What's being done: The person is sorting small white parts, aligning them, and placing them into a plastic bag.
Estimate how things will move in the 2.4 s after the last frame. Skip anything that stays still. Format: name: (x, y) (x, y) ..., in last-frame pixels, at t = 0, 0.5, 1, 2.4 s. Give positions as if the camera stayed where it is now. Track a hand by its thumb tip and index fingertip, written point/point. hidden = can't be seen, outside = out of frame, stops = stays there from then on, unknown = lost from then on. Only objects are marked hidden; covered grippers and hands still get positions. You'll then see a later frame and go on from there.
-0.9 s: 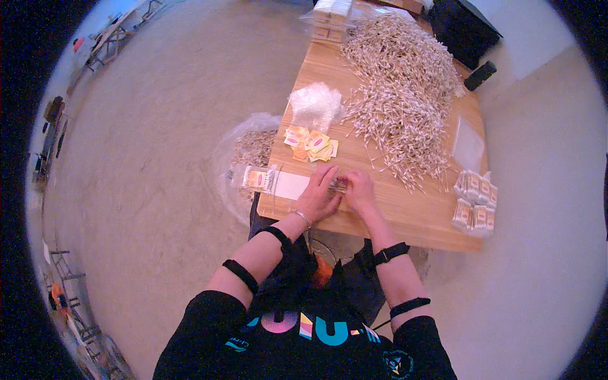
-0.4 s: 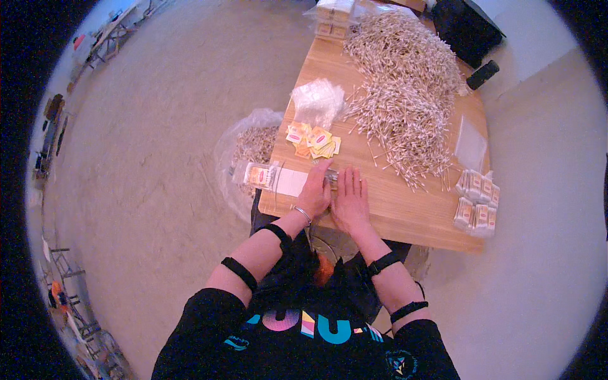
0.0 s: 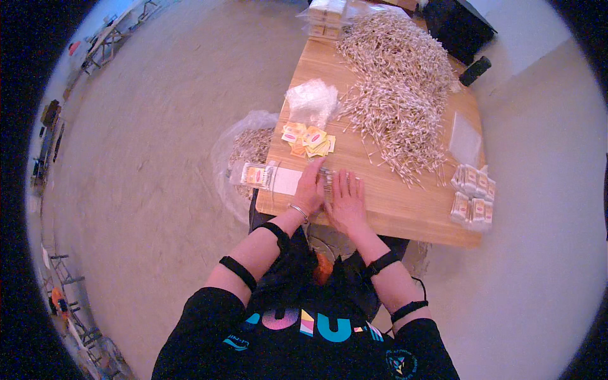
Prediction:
left hand: (320, 177)/(322, 158) (318, 172)/(319, 157) (319, 172)/(320, 157) (310, 167)/(315, 157)
right hand: (325, 204)/(338, 176) (323, 201)/(336, 171) (330, 190)/(345, 165) (350, 175)/(355, 162)

